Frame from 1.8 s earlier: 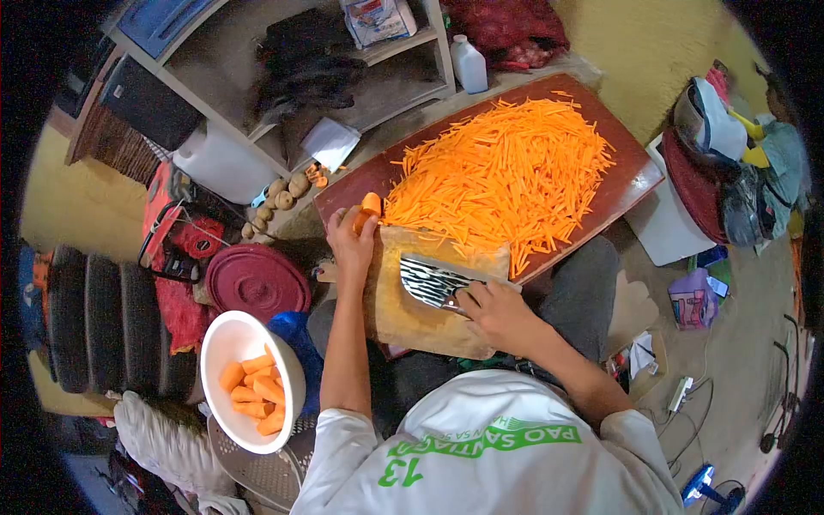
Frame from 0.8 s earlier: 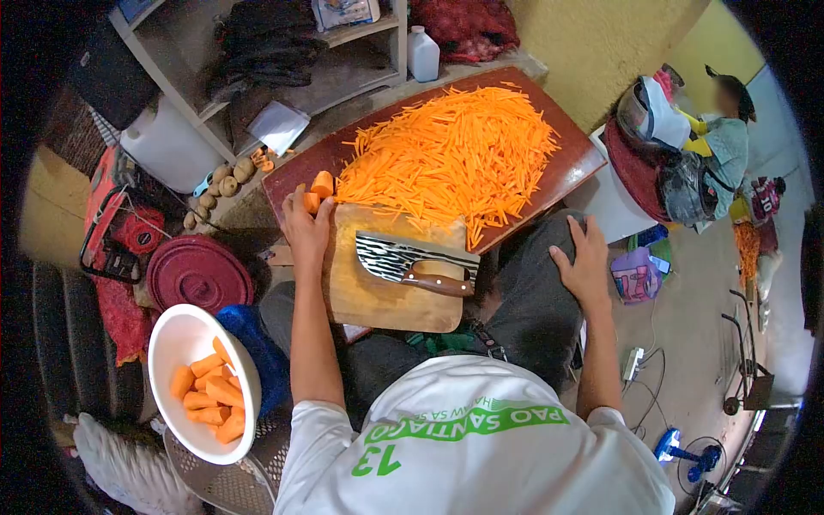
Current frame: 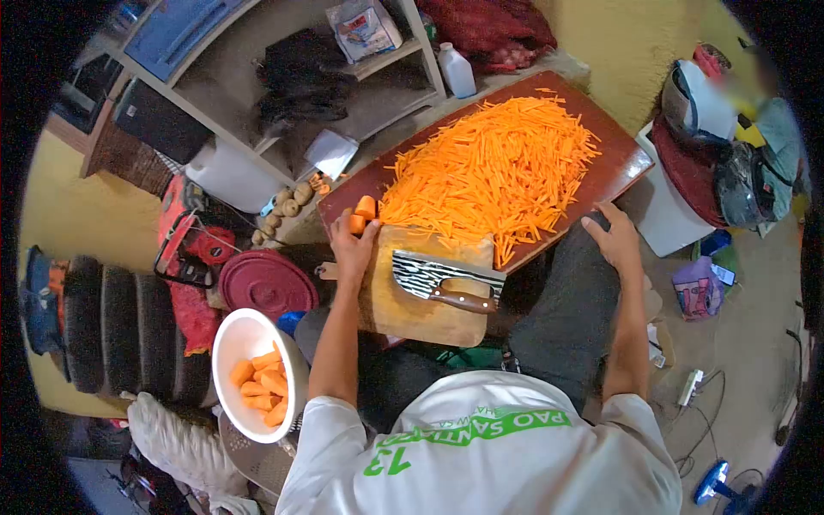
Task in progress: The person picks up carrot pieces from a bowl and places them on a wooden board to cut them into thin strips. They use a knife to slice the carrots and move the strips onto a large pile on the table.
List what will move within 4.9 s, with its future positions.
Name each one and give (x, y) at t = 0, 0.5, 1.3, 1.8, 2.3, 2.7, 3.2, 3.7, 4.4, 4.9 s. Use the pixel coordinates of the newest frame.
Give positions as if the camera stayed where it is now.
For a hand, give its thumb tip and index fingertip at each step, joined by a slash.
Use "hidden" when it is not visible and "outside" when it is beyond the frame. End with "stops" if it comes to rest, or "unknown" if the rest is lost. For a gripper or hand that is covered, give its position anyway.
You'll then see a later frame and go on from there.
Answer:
left hand: (374, 223)/(349, 208) (365, 217)/(344, 207) (461, 274)/(437, 223) (455, 269)/(443, 223) (453, 276)/(450, 244) (454, 271)/(454, 245) (454, 265)/(454, 243) stops
right hand: (585, 222)/(596, 203) (570, 220)/(577, 197) (430, 266)/(449, 283) (438, 277)/(423, 272) (414, 268)/(420, 274) (418, 267)/(418, 258) (408, 252)/(416, 263) stops

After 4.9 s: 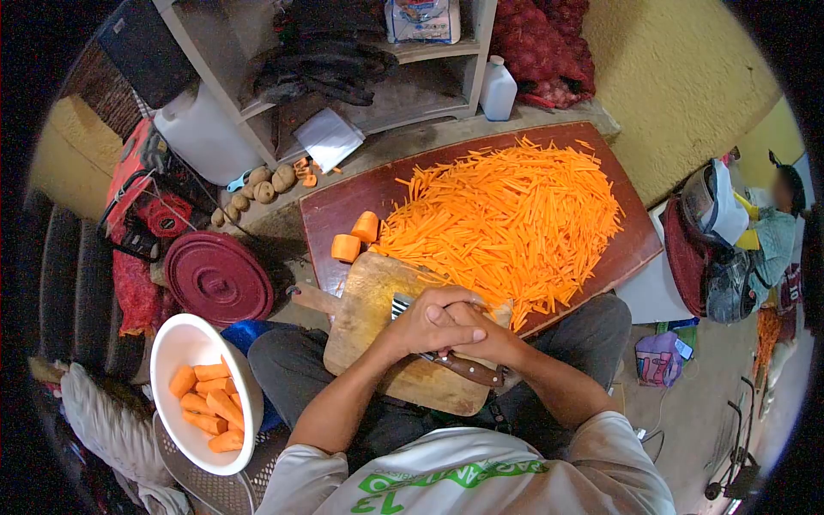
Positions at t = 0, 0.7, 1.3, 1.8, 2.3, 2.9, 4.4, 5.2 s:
tapered peeled carrot chunk: (366, 228) (366, 228) (366, 228) (366, 228) (366, 228) (379, 234) (443, 270) (440, 289)
left hand: (479, 338)/(474, 304) (479, 339)/(475, 304) (396, 254)/(387, 232) (375, 244)/(373, 218) (376, 238)/(371, 214) (386, 244)/(376, 203) (438, 292)/(430, 264) (437, 310)/(440, 276)
right hand: (432, 315)/(433, 328) (431, 313)/(433, 328) (414, 344)/(406, 318) (418, 351)/(410, 331) (418, 352)/(411, 334) (432, 318)/(422, 286) (455, 280)/(446, 257) (443, 310)/(436, 275)

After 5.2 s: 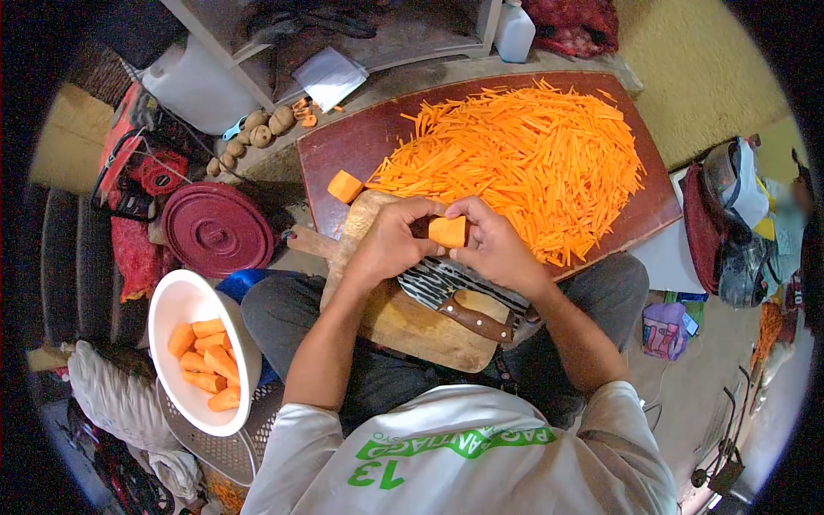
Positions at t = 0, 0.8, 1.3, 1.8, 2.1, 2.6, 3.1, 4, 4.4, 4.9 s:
tapered peeled carrot chunk: (448, 232) (433, 228) (401, 217) stops
left hand: (443, 255)/(448, 217) (434, 235)/(427, 198) (406, 222)/(400, 198) (383, 196)/(386, 180) (387, 193)/(388, 173) (374, 204)/(388, 174) (372, 187)/(370, 165) (266, 307)/(247, 290) (261, 310)/(245, 292) (346, 282)/(344, 260)
right hand: (451, 255)/(443, 217) (445, 250)/(447, 201) (442, 270)/(440, 260) (454, 274)/(441, 266) (445, 278)/(427, 253) (453, 281)/(424, 254) (445, 268)/(425, 246) (622, 269)/(630, 246) (643, 269)/(642, 254) (496, 341)/(495, 308)

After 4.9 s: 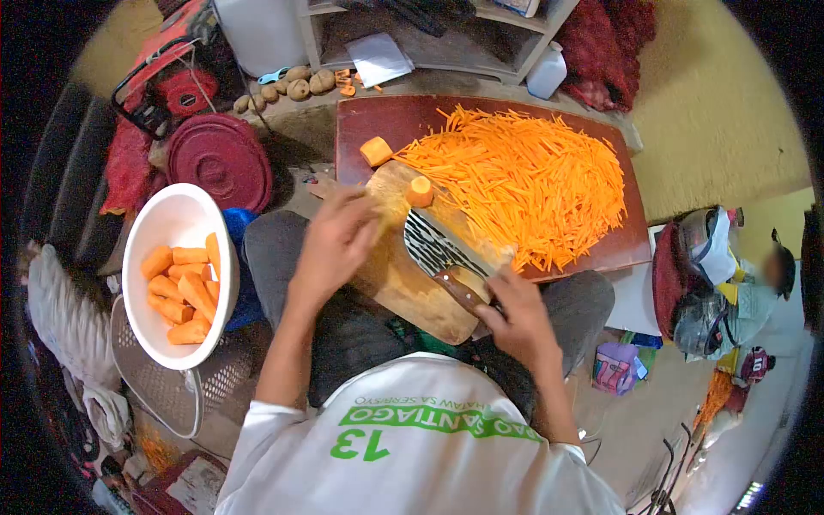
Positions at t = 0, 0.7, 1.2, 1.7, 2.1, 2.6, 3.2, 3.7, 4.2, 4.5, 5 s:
striped cleaver with wooden handle: (449, 259) (470, 254) (465, 230) (515, 176) (523, 186) (499, 202) (493, 206) (503, 195) (479, 215) (465, 227) (452, 248)
tapered peeled carrot chunk: (420, 192) (421, 200) (422, 242) stops
left hand: (370, 225)/(373, 205) (422, 204)/(426, 194) (424, 251)/(424, 234) stops
right hand: (485, 312)/(490, 281) (492, 308)/(496, 284) (490, 258)/(487, 238) (539, 194)/(535, 185) (551, 207)/(542, 197) (524, 222)/(523, 209) (515, 225)/(515, 213) (531, 232)/(532, 217) (510, 245)/(504, 229) (488, 258)/(486, 238) (479, 299)/(480, 260)

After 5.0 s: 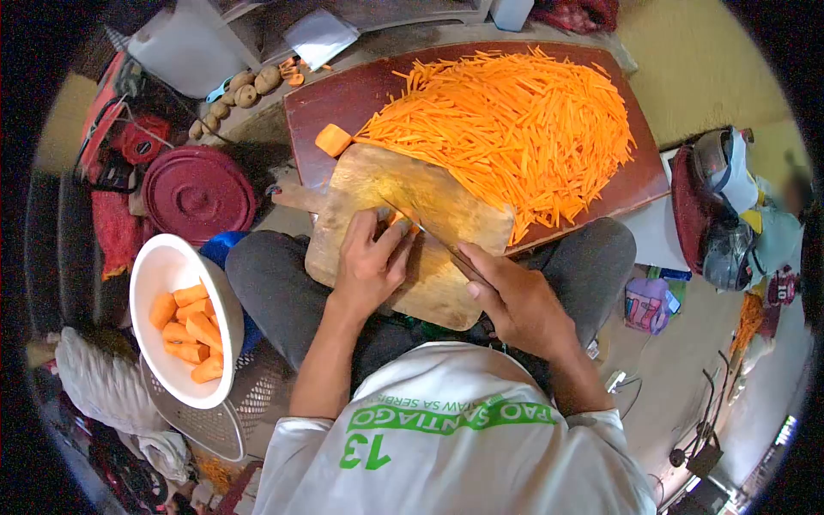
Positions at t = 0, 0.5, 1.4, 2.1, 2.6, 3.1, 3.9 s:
striped cleaver with wooden handle: (431, 237) (425, 236) (429, 245) (422, 233) (430, 238) (416, 222) (416, 232)
right hand: (474, 290)/(466, 244) (474, 295)/(464, 252) (470, 317)/(467, 270) (470, 290)/(461, 248) (481, 299)/(472, 255) (453, 270)/(446, 228) (464, 286)/(451, 241)

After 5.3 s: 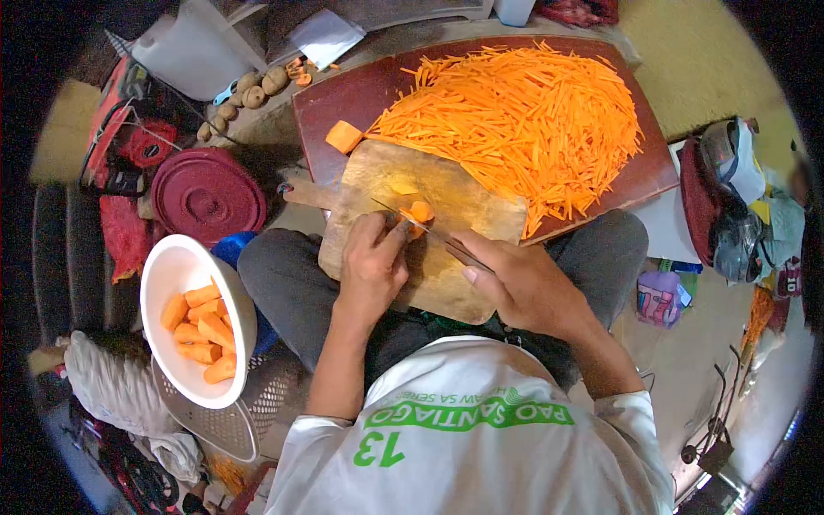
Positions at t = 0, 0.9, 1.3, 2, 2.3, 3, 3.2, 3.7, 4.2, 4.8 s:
striped cleaver with wooden handle: (426, 229) (416, 219) (419, 233) (415, 224) stops
left hand: (398, 248)/(409, 223) (393, 253)/(402, 230) (394, 256)/(406, 226) (390, 255)/(402, 228) (394, 256)/(405, 227) (390, 259)/(399, 229) (390, 257)/(401, 230) (386, 261)/(395, 229) (386, 258)/(396, 229) (388, 249)/(396, 235)
right hand: (472, 272)/(457, 233) (458, 261)/(446, 223) (461, 274)/(449, 238) (460, 263)/(445, 224) (451, 269)/(438, 233) (452, 270)/(440, 233) (444, 263)/(433, 229) (461, 263)/(443, 226) (438, 265)/(431, 236) (455, 263)/(442, 230)

